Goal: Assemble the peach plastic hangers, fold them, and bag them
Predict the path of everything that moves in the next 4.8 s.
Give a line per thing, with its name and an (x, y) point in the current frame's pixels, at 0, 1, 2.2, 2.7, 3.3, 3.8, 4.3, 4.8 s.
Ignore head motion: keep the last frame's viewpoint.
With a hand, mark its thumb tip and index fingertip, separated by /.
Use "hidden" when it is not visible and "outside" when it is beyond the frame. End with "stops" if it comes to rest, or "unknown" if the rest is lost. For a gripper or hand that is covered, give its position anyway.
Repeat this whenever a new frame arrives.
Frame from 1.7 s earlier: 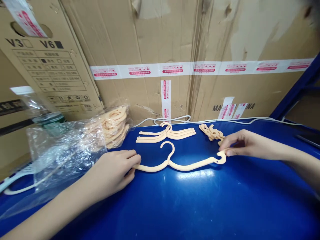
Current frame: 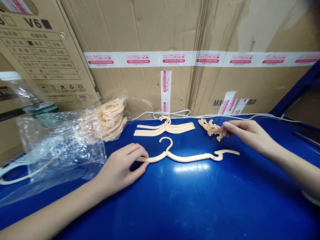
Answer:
peach plastic hanger body: (166, 129) (166, 129) (166, 129) (166, 129) (165, 128) (164, 132) (172, 118) (167, 129)
left hand: (146, 160)/(149, 160) (134, 153)/(140, 154) (136, 156)/(142, 157) (132, 157)/(141, 158) (131, 156)/(138, 159) (128, 156)/(138, 159) (130, 148)/(135, 135) (136, 148)/(145, 146)
right hand: (222, 124)/(222, 135) (220, 126)/(218, 137) (213, 132)/(210, 129) (202, 130)/(196, 130) (191, 132)/(187, 130) (189, 132)/(190, 134) (198, 130)/(204, 130) (199, 146)/(198, 143)

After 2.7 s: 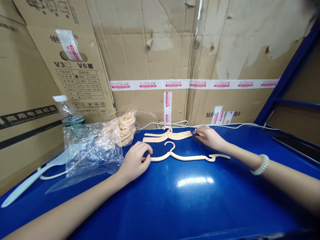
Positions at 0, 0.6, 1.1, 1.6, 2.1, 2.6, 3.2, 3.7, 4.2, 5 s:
peach plastic hanger body: (168, 136) (168, 136) (167, 138) (173, 126) (170, 134) stops
peach hooked hanger end piece: hidden hidden hidden hidden hidden hidden (205, 132) (207, 127) (200, 127) (205, 133)
left hand: (146, 154)/(152, 155) (145, 154)/(151, 156) (143, 154)/(150, 156) (145, 147)/(149, 138) (149, 148)/(155, 146) (150, 147)/(154, 148) stops
right hand: (197, 136)/(192, 136) (189, 137)/(186, 136) (188, 138)/(188, 139) (193, 134)/(197, 135) (193, 144)/(193, 144) (207, 135)/(205, 135) (206, 133)/(205, 136) (213, 124)/(210, 124) (203, 135)/(203, 131) (201, 139)/(204, 138)

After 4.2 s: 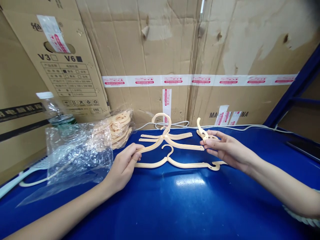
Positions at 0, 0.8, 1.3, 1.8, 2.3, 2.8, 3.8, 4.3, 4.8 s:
peach plastic hanger body: (165, 136) (166, 138) (167, 140) (167, 147) (168, 146) (166, 145) (165, 137) (159, 137) (159, 148)
peach hooked hanger end piece: (202, 131) (208, 138) (207, 139) (206, 140) (209, 138) (212, 136) (213, 135) (216, 132) (212, 154)
left hand: (140, 151)/(145, 152) (140, 151)/(146, 153) (140, 152)/(146, 152) (140, 152)/(146, 153) (140, 153)/(146, 153) (140, 153)/(146, 153) (144, 155)/(147, 155) (143, 154)/(140, 155) (138, 157)/(133, 163)
right hand: (205, 141)/(205, 135) (203, 146)/(207, 145) (200, 150)/(206, 150) (200, 153)/(206, 152) (200, 150)/(207, 149) (199, 151)/(209, 149) (199, 148)/(207, 148) (211, 135)/(208, 135) (214, 157)/(213, 157)

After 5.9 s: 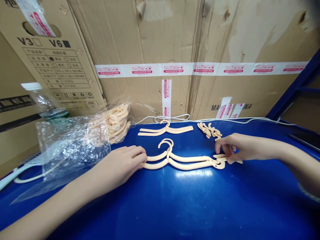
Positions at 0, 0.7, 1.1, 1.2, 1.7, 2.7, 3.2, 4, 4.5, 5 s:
peach plastic hanger body: (169, 153) (168, 151) (168, 148) stops
peach hooked hanger end piece: (221, 157) (220, 154) (216, 150) (215, 150) (214, 148) (213, 149) (213, 149) (216, 150) stops
left hand: (143, 162)/(143, 166) (145, 160)/(144, 164) (145, 158)/(147, 160) (144, 158)/(146, 159) (143, 157)/(146, 157) (145, 159)/(151, 156) (145, 157)/(150, 155) (145, 158)/(151, 156) (145, 158)/(151, 156) (145, 156)/(149, 154)
right hand: (228, 161)/(221, 159) (227, 158)/(223, 156) (221, 152)/(219, 151) (221, 152)/(219, 150) (218, 150)/(216, 149) (217, 151)/(213, 150) (215, 150)/(215, 151) (221, 150)/(225, 151) (222, 150)/(220, 148) (226, 127)/(227, 129)

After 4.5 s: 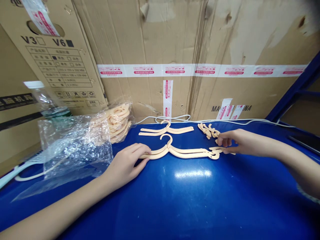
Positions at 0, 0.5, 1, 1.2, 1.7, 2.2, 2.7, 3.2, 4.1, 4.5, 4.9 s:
peach plastic hanger body: (167, 130) (167, 130) (167, 130) (167, 130) (166, 130) (166, 130) (175, 117) (168, 132) (170, 139) (166, 136) (165, 136)
peach hooked hanger end piece: hidden hidden hidden hidden hidden hidden hidden hidden (206, 129) (208, 123) (201, 123)
left hand: (146, 157)/(152, 155) (146, 156)/(150, 153) (144, 155)/(150, 152) (143, 154)/(149, 151) (141, 154)/(147, 149) (139, 153)/(146, 148) (136, 148)/(142, 143) (144, 152)/(152, 146) (149, 154)/(153, 157) (147, 152)/(152, 155) (147, 151)/(151, 154)
right hand: (222, 151)/(221, 149) (226, 128)/(228, 129) (223, 128)/(223, 128) (215, 127)/(212, 127) (195, 133)/(188, 130) (188, 134)/(188, 135) (198, 130)/(202, 131) (197, 147)/(204, 146) (207, 132)/(205, 133) (221, 116)/(219, 117) (215, 130)/(216, 124)

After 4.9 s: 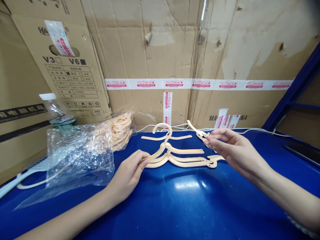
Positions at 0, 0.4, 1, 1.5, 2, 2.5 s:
peach plastic hanger body: (166, 145) (166, 144) (166, 145) (168, 149) (168, 146) (161, 137)
peach hooked hanger end piece: (198, 133) (213, 128) (213, 138) (209, 141) (213, 140) (216, 133)
right hand: (210, 140)/(212, 134) (207, 142)/(208, 141) (205, 147)/(206, 147) (204, 152)/(206, 153) (201, 151)/(206, 150) (209, 135)/(203, 136)

